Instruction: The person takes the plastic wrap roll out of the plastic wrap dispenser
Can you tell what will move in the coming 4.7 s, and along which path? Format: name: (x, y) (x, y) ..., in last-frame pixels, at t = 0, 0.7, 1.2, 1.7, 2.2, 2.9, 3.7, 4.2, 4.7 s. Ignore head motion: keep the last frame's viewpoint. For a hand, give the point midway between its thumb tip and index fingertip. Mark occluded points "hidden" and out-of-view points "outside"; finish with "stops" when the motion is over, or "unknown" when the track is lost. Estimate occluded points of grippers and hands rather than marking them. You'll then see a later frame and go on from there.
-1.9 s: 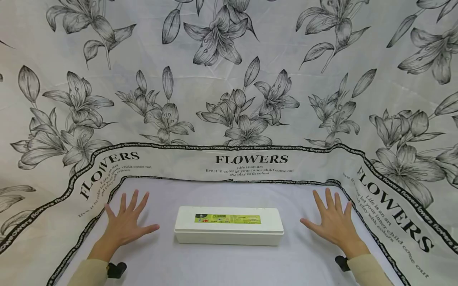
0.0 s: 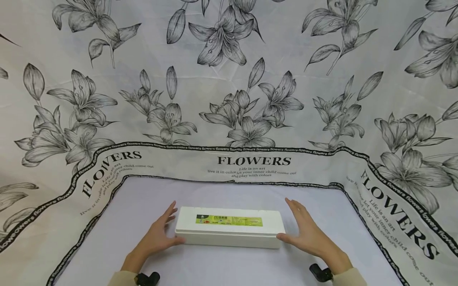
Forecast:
right hand: (287, 214) (275, 218) (271, 218) (269, 219) (268, 220) stops

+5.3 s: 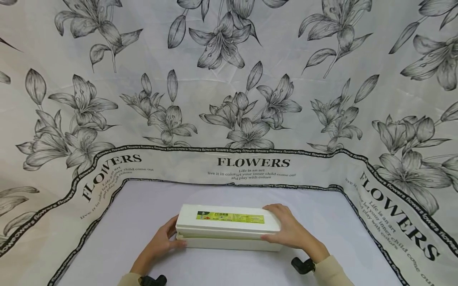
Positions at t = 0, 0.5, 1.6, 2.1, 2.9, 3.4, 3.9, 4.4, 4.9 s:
white dispenser lid with yellow-green label: (231, 218) (238, 212) (262, 207) (274, 207) (291, 208) (302, 213) (311, 216) (315, 219) (319, 220)
right hand: (268, 221) (275, 218) (298, 219) (309, 220) (325, 224) (335, 231) (344, 236) (350, 239) (355, 241)

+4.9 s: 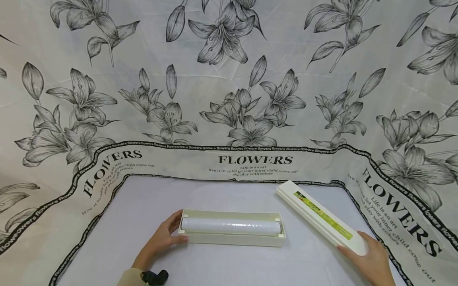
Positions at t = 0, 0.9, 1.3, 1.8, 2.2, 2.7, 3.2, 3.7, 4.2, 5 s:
white dispenser lid with yellow-green label: (321, 216) (330, 219) stops
right hand: (356, 237) (362, 241) (364, 240) (364, 242) (363, 242) (365, 233) (352, 215) (321, 204) (304, 203) (282, 214)

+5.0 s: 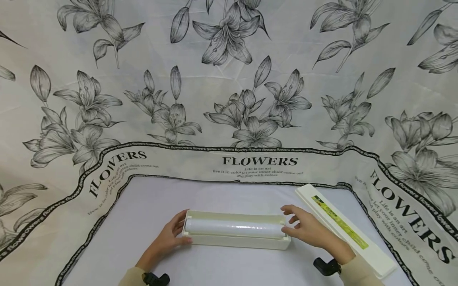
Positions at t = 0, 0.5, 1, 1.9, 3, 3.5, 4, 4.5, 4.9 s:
right hand: (287, 217) (283, 221) (281, 223) (278, 226) (279, 229) (280, 228) (279, 221) (278, 225) (277, 232)

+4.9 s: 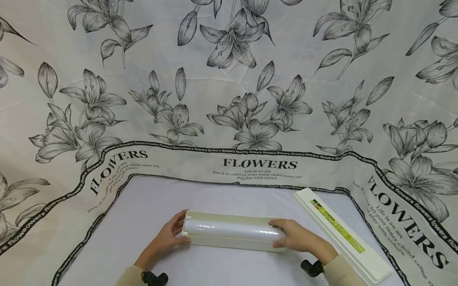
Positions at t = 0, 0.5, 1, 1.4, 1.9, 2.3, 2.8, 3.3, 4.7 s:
plastic wrap roll: (235, 231) (235, 231) (236, 230) (236, 230) (235, 228) (238, 228) (244, 224) (257, 217) (298, 215)
right hand: (276, 234) (276, 234) (275, 233) (273, 233) (274, 227) (276, 225) (284, 223) (297, 221) (334, 227)

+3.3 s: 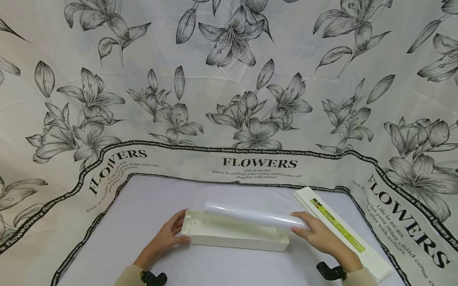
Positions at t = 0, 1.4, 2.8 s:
plastic wrap roll: (256, 217) (298, 215) (302, 222)
right hand: (297, 220) (334, 226) (333, 244)

